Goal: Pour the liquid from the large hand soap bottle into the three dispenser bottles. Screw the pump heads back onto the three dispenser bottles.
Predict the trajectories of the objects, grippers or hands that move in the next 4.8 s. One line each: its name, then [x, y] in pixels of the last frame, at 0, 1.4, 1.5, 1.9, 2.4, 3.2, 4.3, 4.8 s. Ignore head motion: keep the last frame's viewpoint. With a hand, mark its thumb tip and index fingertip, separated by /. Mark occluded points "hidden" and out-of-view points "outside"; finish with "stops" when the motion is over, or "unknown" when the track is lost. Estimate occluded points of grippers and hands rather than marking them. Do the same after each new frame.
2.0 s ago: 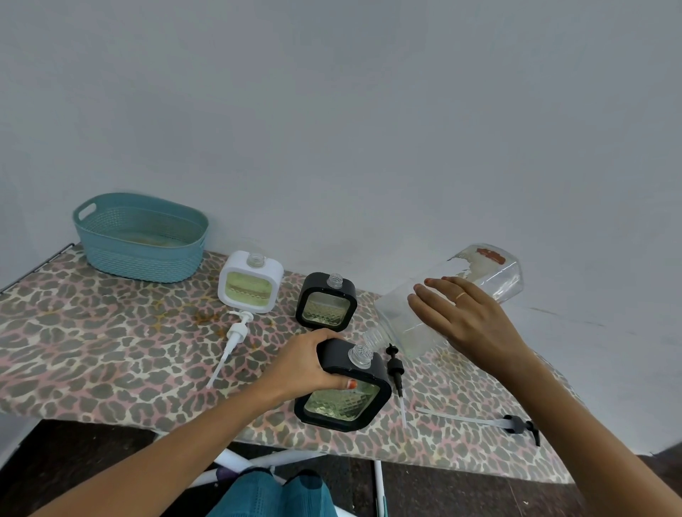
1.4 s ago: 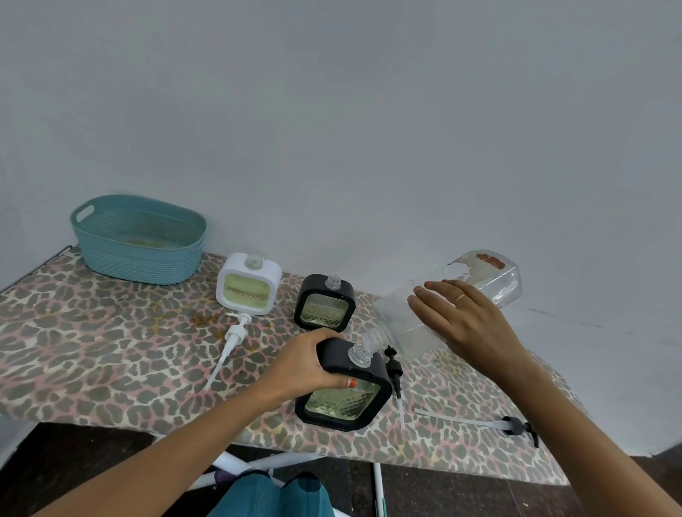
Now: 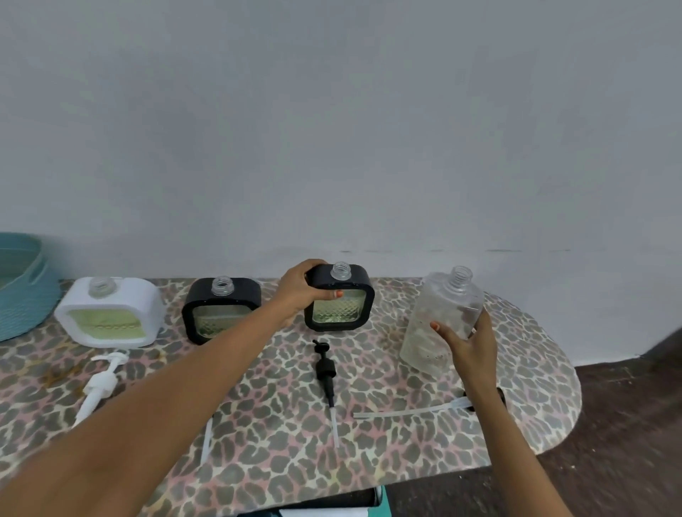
large clear soap bottle: [441, 323] [431, 337] stops
white pump head: [100, 386] [100, 386] [100, 386] [100, 386] [100, 386] [100, 376] [103, 270] [108, 279]
left hand: [341, 295]/[330, 268] [338, 303]/[327, 258] [336, 298]/[325, 256] [277, 296]/[269, 256] [80, 312]/[64, 269] [98, 307]/[100, 274] stops
right hand: [433, 320]/[463, 296] [444, 327]/[483, 296] [459, 323]/[493, 297] [399, 322]/[412, 309] [149, 347]/[165, 336] [88, 369]/[101, 385] [85, 280]/[107, 262] [82, 291]/[112, 269]

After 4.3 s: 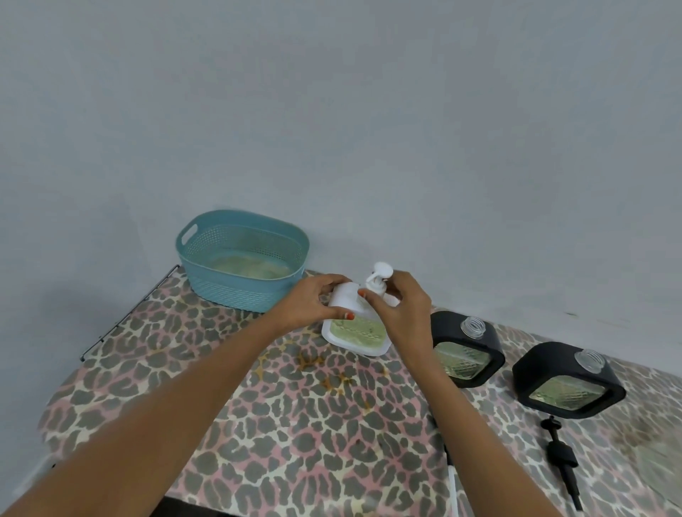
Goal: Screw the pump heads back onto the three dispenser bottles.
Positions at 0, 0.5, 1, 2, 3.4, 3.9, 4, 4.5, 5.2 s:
right hand: [361, 288]/[376, 275] [348, 295]/[372, 280] [366, 300]/[372, 279] [364, 301]/[373, 278] [363, 302]/[366, 280] [362, 300]/[366, 283] [359, 300]/[372, 287] [363, 299]/[361, 279] [371, 305]/[377, 284]

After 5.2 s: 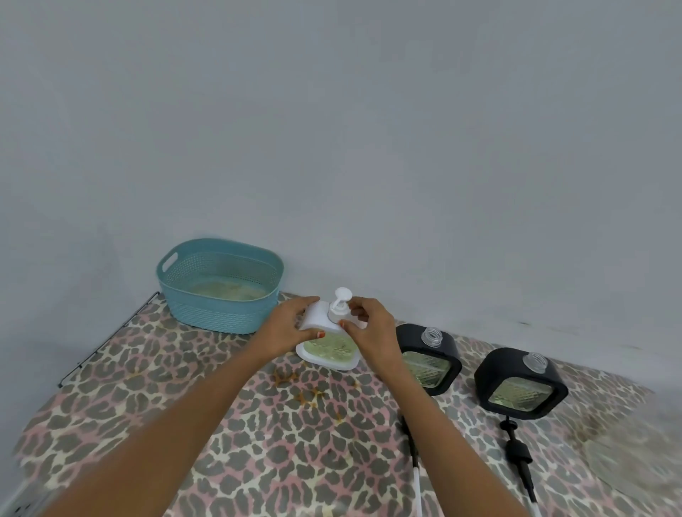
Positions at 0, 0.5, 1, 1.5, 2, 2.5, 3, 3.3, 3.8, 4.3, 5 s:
black pump head: [407, 426] [407, 426] [407, 426] [420, 427] [501, 286] [479, 274] [445, 324] [438, 329] stops
left hand: [323, 332]/[318, 296] [346, 344]/[348, 330] [425, 349]/[410, 310] [423, 349]/[414, 320] stops
right hand: [342, 320]/[348, 301] [411, 350]/[406, 345] [421, 400]/[430, 403] [404, 413]/[424, 433] [490, 279]/[494, 276] [469, 274]/[477, 264] [435, 326]/[442, 310] [426, 333]/[437, 319] [433, 337]/[434, 321] [434, 338]/[428, 321] [425, 332]/[441, 322]

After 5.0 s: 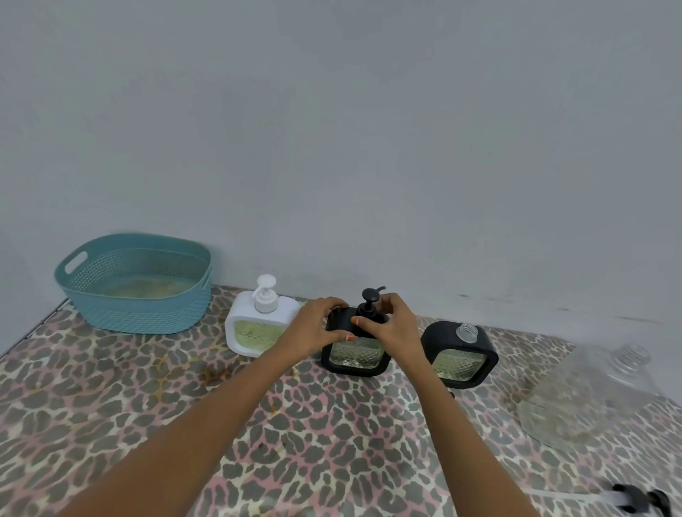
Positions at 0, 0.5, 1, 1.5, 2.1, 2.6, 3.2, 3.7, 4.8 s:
black pump head: [453, 420] [453, 420] [453, 420] [453, 420] [453, 420] [453, 420] [453, 420] [453, 420] [511, 339]
left hand: [353, 335]/[347, 305] [352, 333]/[346, 304] [352, 333]/[346, 304] [352, 334]/[347, 303] [352, 335]/[347, 304] [350, 335]/[348, 307] [344, 329]/[343, 307] [409, 348]/[408, 331] [456, 350]/[442, 320]
right hand: [354, 314]/[371, 302] [360, 316]/[366, 301] [365, 320]/[361, 305] [360, 316]/[364, 300] [353, 315]/[367, 312] [350, 303]/[366, 320] [377, 323]/[382, 322] [464, 380]/[461, 381] [502, 338]/[503, 333]

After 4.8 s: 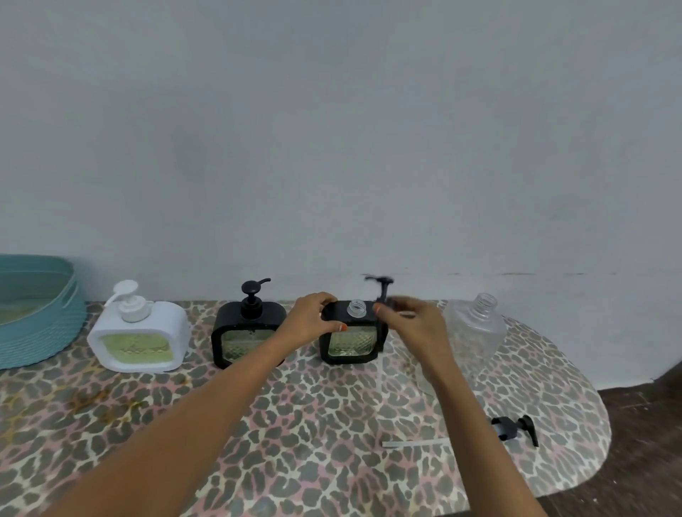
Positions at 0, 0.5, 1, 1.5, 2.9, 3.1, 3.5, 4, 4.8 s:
black pump head: [383, 305] [381, 252] [360, 300] stops
right hand: [374, 305]/[379, 300] [374, 252]/[384, 245] [353, 304]/[362, 290] [347, 305]/[360, 285] [343, 302]/[365, 294] [351, 302]/[356, 285] [342, 299]/[355, 295] [342, 304]/[363, 296] [350, 306]/[358, 294]

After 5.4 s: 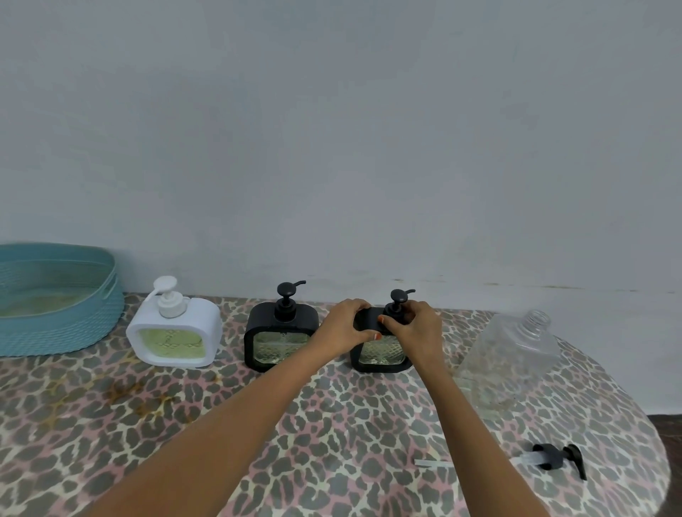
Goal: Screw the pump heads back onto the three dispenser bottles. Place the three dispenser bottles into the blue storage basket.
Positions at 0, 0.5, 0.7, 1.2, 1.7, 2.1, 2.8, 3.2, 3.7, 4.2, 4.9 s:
white square dispenser bottle: [175, 333] [175, 333] [175, 333] [175, 333] [178, 330] [142, 319] [16, 262] outside outside outside outside
white pump head: [170, 301] [170, 301] [170, 301] [170, 301] [176, 299] [136, 277] outside outside outside outside outside
left hand: [380, 331]/[370, 304] [351, 340]/[346, 310] [305, 342]/[308, 319] [136, 337]/[134, 310] [161, 329]/[162, 290] [113, 315]/[120, 277] outside outside outside [18, 303]/outside [238, 343]/[231, 294]
right hand: [382, 313]/[393, 305] [379, 328]/[390, 316] [337, 331]/[349, 320] [191, 330]/[212, 302] [186, 331]/[199, 292] [153, 318]/[165, 276] [50, 235]/[21, 211] [25, 256]/outside [18, 267]/outside [69, 277]/[75, 259] [292, 324]/[302, 310]

